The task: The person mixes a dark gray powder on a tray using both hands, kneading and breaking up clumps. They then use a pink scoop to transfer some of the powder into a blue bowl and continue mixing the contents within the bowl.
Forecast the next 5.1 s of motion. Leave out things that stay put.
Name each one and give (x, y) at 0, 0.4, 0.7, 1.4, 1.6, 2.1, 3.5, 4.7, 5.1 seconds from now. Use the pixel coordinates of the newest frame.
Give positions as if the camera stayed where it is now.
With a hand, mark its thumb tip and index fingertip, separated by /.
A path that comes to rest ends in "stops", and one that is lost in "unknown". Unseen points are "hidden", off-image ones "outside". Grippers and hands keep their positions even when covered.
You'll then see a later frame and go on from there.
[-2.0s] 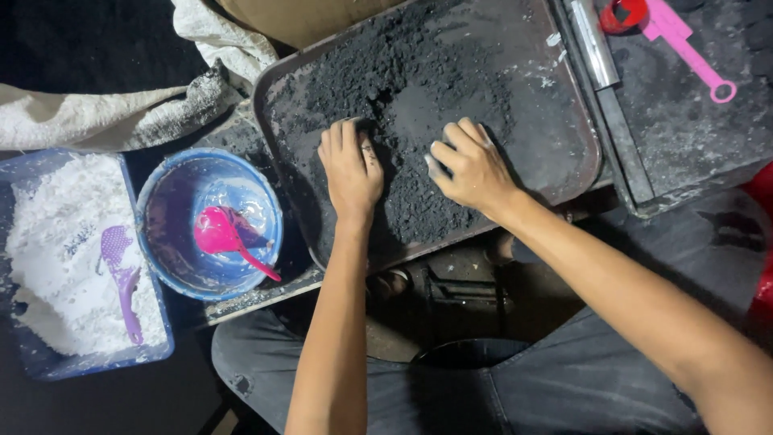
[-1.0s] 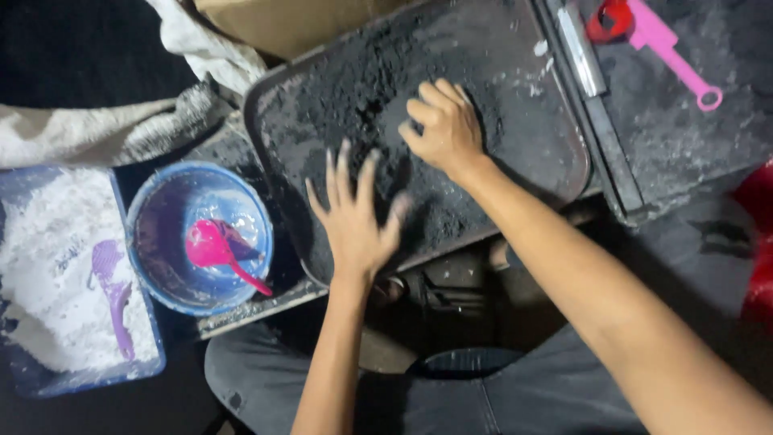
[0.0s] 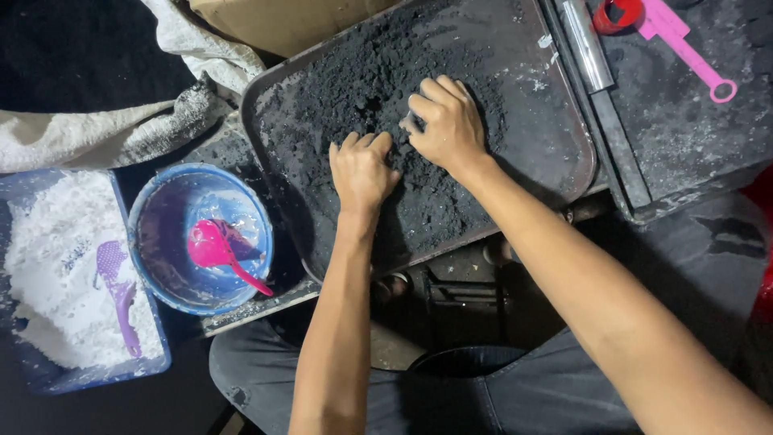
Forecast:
left hand: (384, 171)/(378, 159) (390, 183)/(378, 148) (351, 93)/(320, 59) (405, 139)/(393, 142) (407, 134)/(395, 138) (394, 164)/(368, 122) (405, 124)/(391, 144) (334, 72)/(307, 43) (349, 67)/(332, 35)
right hand: (411, 114)/(421, 117) (408, 117)/(420, 118) (411, 113)/(423, 121) (412, 112)/(425, 115) (413, 110)/(426, 113) (414, 107)/(425, 113) (417, 104)/(426, 111) (421, 20)/(433, 1) (388, 20)/(391, 28)

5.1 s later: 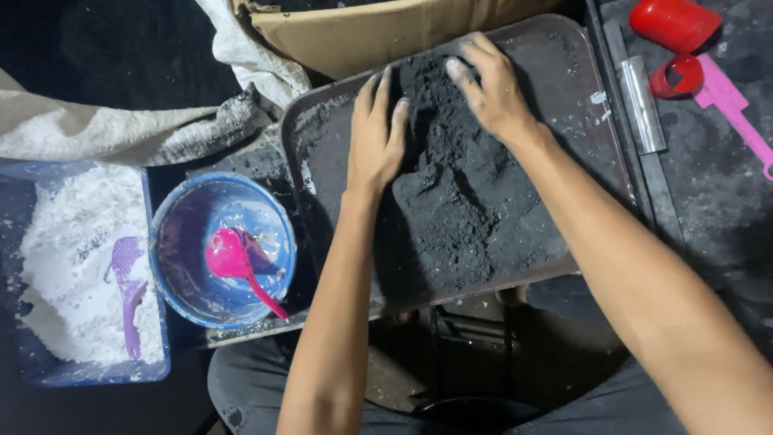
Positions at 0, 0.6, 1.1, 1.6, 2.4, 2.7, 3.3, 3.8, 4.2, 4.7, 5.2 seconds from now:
left hand: (402, 102)/(388, 68) (406, 110)/(413, 101) (364, 105)/(364, 83) (340, 107)/(346, 94) (346, 107)/(350, 103) (351, 105)/(354, 103) (353, 106)/(353, 112) (354, 106)/(354, 105) stops
right hand: (452, 63)/(449, 68) (433, 99)/(430, 105) (411, 77)/(425, 83) (379, 115)/(377, 91) (471, 80)/(469, 80) (483, 92)/(483, 67) (481, 89)/(485, 78) (449, 130)/(436, 122) (435, 133)/(446, 115) (455, 123)/(449, 132) (435, 120)/(448, 107)

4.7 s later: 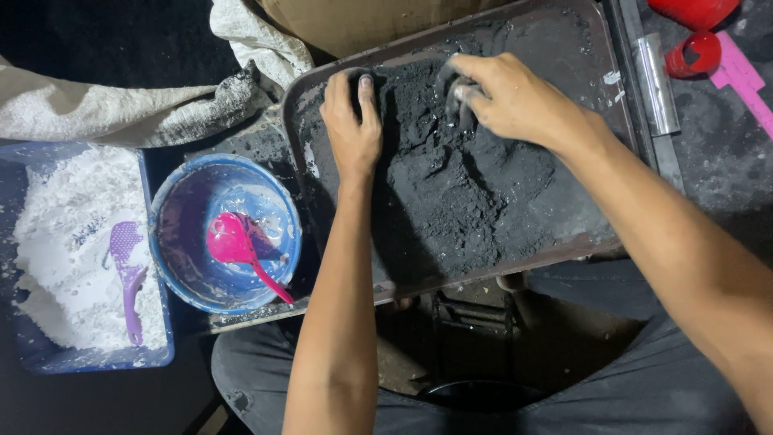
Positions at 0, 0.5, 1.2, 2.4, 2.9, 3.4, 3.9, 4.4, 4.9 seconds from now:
blue plastic bowl: (226, 233) (226, 233) (226, 233) (226, 233) (233, 233) (237, 216) (224, 231) (209, 241) (267, 212)
pink round scoop: (238, 247) (238, 247) (238, 247) (238, 247) (238, 247) (232, 233) (242, 201) (319, 185) (320, 172)
left hand: (362, 84)/(366, 83) (364, 82)/(363, 79) (365, 84)/(366, 86) (215, 301)/(197, 313) (225, 301)/(198, 306) (224, 284)/(178, 302) (195, 291)/(154, 304) (159, 321)/(141, 321) (220, 284)/(192, 278)
right hand: (466, 101)/(461, 110) (446, 97)/(459, 84) (454, 141)/(460, 132) (460, 135)/(477, 146) (395, 173)/(411, 152) (256, 281)/(265, 247) (267, 251)/(279, 230) (324, 212)/(323, 185) (289, 242)/(249, 218)

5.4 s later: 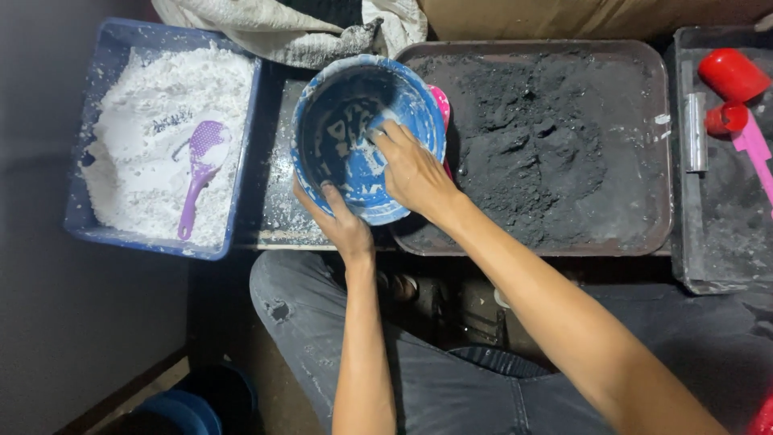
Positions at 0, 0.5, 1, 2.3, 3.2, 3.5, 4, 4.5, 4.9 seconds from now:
blue plastic bowl: (368, 140) (370, 139) (372, 140) (408, 145) (403, 141) (398, 139) (403, 141) stops
left hand: (324, 186)/(298, 166) (334, 181)/(297, 165) (334, 185)/(303, 163) (361, 182)/(339, 154) (358, 177)/(335, 150) (353, 176)/(328, 151) (357, 177)/(332, 149) (359, 179)/(334, 148) (365, 180)/(347, 149)
right hand: (396, 161)/(370, 139) (395, 157)/(372, 152) (390, 164)/(379, 166) (432, 200)/(422, 194) (438, 153)/(432, 144) (495, 146)/(491, 130) (522, 133)/(530, 114) (433, 150)/(423, 127) (433, 160)/(434, 149)

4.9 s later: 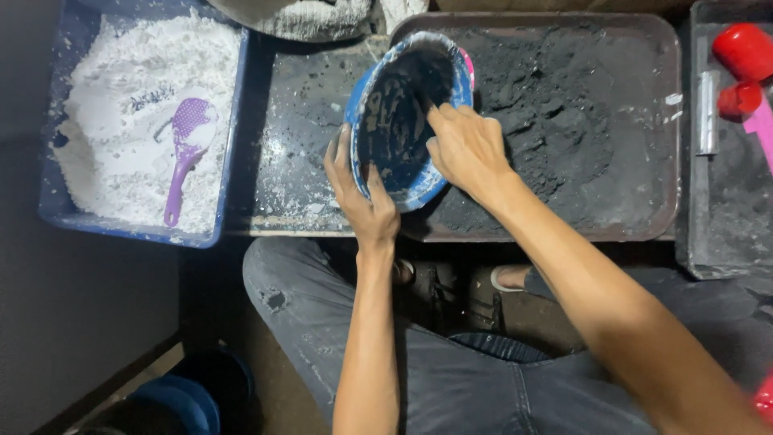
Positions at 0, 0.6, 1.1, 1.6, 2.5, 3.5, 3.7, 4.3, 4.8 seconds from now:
right hand: (436, 142)/(437, 130) (434, 151)/(433, 135) (435, 160)/(435, 151) (425, 177)/(429, 176) (416, 184)/(412, 161) (407, 191)/(396, 191) (422, 131)/(418, 110) (413, 121)/(390, 101) (397, 145)/(374, 139)

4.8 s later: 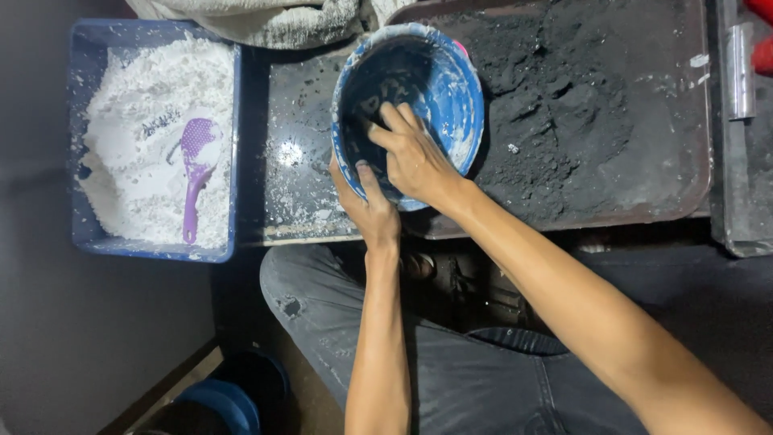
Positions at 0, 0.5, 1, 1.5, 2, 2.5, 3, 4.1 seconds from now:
blue plastic bowl: (407, 117) (411, 122) (406, 119) (407, 123) (411, 125) (415, 130) (419, 130) (424, 131)
left hand: (362, 162)/(346, 138) (358, 165)/(339, 137) (362, 166)/(345, 144) (362, 171)/(346, 148) (364, 173)/(347, 152) (365, 179)/(349, 158) (367, 176)/(346, 153) (375, 178)/(349, 146)
right hand: (394, 146)/(371, 142) (410, 149)/(392, 148) (392, 141)/(380, 134) (396, 159)/(379, 154) (416, 188)/(400, 192) (423, 190)/(410, 195) (448, 194)/(441, 195) (557, 123)/(548, 111)

